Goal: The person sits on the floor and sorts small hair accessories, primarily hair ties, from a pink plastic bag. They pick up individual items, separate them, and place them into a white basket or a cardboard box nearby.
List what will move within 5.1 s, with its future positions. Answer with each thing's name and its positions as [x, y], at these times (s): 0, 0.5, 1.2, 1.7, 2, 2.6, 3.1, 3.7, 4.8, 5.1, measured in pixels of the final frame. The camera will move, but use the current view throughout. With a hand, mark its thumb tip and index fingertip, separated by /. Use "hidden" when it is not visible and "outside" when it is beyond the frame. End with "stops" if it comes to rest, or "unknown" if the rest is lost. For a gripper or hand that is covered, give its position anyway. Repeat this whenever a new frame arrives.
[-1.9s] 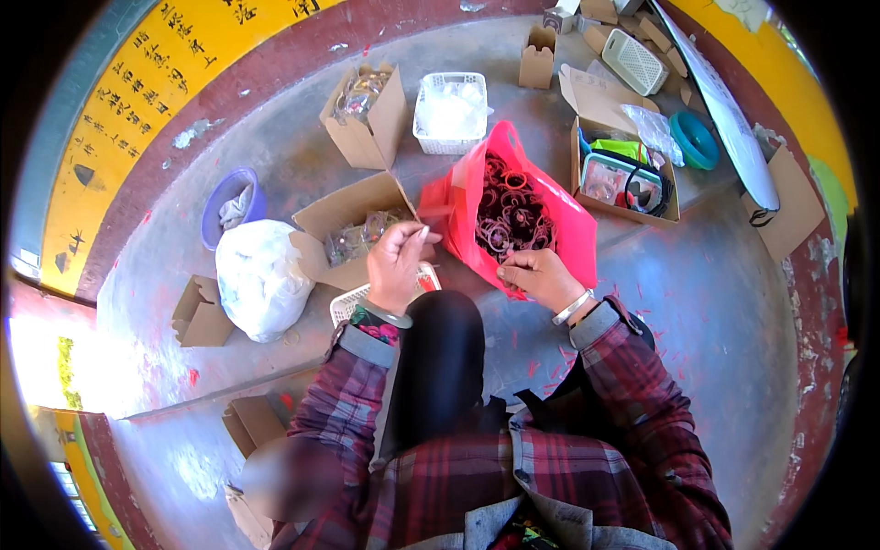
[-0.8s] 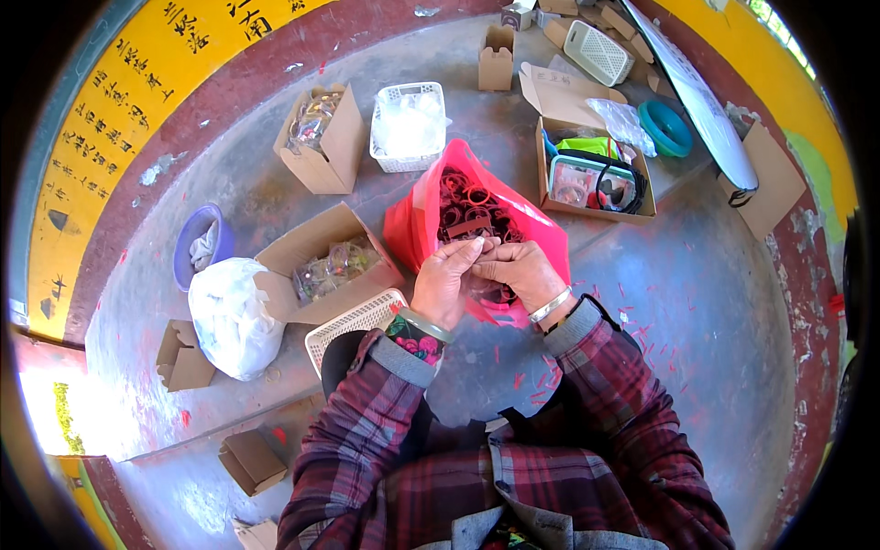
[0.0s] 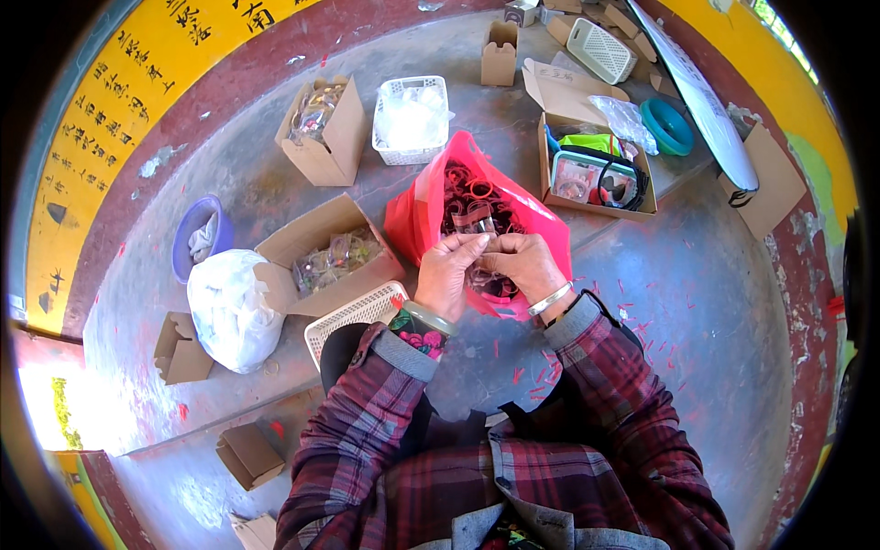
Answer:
right hand: [480, 259]/[478, 257] [484, 257]/[482, 256] [486, 255]/[482, 256] [484, 259]/[481, 259] [493, 249]/[490, 252] [492, 255]/[493, 256] [493, 251]/[491, 251] [495, 260]/[500, 261] [536, 223]/[532, 225] [497, 257]/[492, 253]

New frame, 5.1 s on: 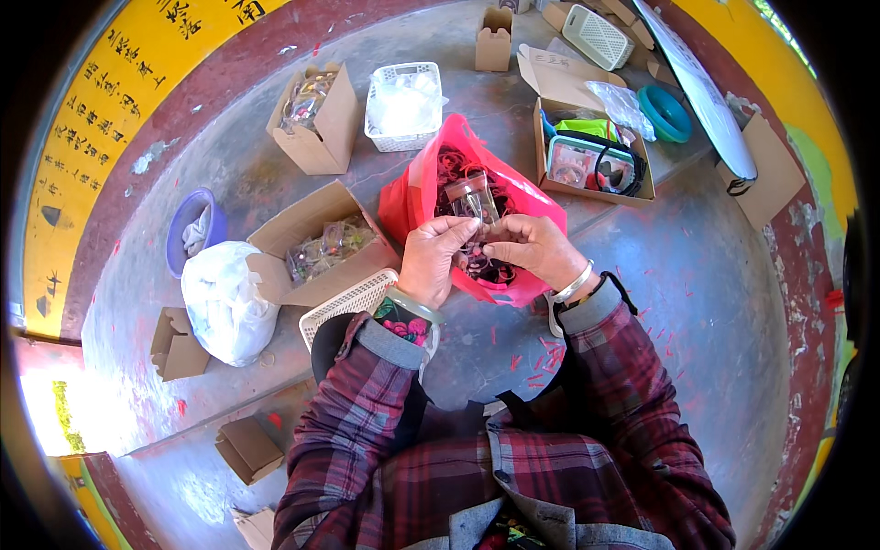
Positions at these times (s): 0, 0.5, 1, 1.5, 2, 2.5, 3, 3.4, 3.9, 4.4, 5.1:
small clear plastic pouch: [473, 208] [476, 220] [474, 213] [480, 220] [480, 215] [480, 220] [486, 234] [490, 250] [491, 257] stops
left hand: [469, 223]/[476, 224] [472, 220]/[478, 218] [469, 221]/[480, 222] [480, 230]/[487, 233] [484, 230]/[489, 230] [479, 228]/[483, 226] [485, 235]/[487, 235] [497, 251]/[492, 247] [495, 265]/[489, 265] [503, 271]/[504, 257] [510, 271]/[511, 249]
right hand: [492, 242]/[488, 238] [502, 229]/[505, 222] [502, 224]/[501, 227] [502, 239]/[500, 242] [498, 240]/[501, 238] [496, 251]/[500, 244] [498, 233]/[492, 220] [502, 243]/[506, 239] [504, 260]/[506, 259] [507, 262]/[510, 261] [506, 256]/[504, 256]

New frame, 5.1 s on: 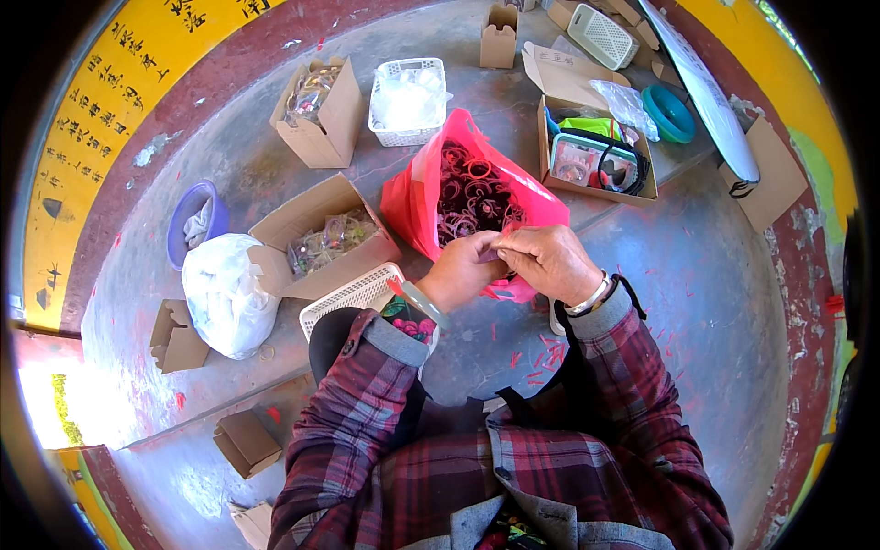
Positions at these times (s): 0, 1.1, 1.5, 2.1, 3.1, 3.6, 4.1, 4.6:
small clear plastic pouch: [491, 253] [463, 229] [445, 205] [447, 200] [448, 202] [455, 209] [479, 241] [486, 251]
pale hair tie with charm: hidden hidden hidden hidden [486, 200] [522, 204] [524, 193] [517, 214]
left hand: [512, 266]/[514, 244] [469, 226]/[476, 221] [434, 207]/[443, 196] [423, 201]/[435, 191] [425, 201]/[437, 192] [431, 206]/[445, 198] [477, 231]/[491, 231] [481, 237]/[489, 238]
right hand: [508, 250]/[506, 250] [486, 251]/[468, 212] [511, 197]/[498, 179] [485, 241]/[484, 237] [493, 211]/[493, 211] [530, 218]/[527, 217] [528, 209]/[527, 203] [511, 228]/[511, 216]

